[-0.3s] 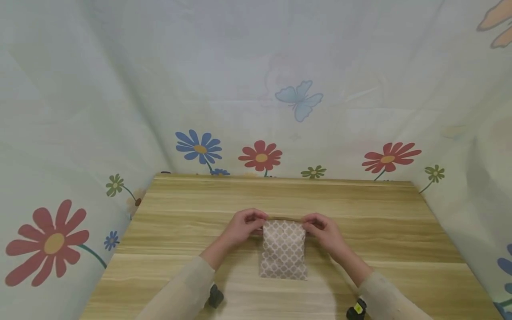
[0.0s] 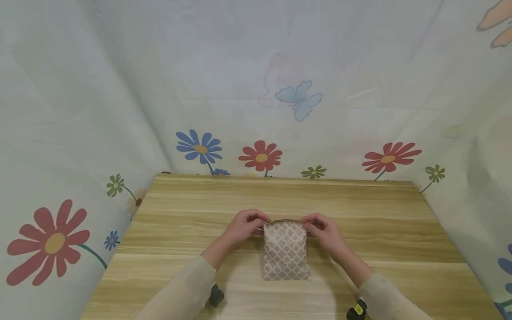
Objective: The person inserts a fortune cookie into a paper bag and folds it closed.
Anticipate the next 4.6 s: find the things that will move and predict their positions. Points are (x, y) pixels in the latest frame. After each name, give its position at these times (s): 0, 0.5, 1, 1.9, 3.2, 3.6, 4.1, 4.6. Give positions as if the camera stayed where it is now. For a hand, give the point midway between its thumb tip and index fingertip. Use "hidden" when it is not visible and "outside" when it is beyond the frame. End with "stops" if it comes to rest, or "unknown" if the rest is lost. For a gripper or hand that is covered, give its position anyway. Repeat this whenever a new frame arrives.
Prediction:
left hand: (262, 219) (267, 221) (267, 223) (269, 222) (277, 225) stops
right hand: (297, 222) (297, 222) (300, 220) (285, 224) (283, 226) (282, 225) (287, 225) (293, 226)

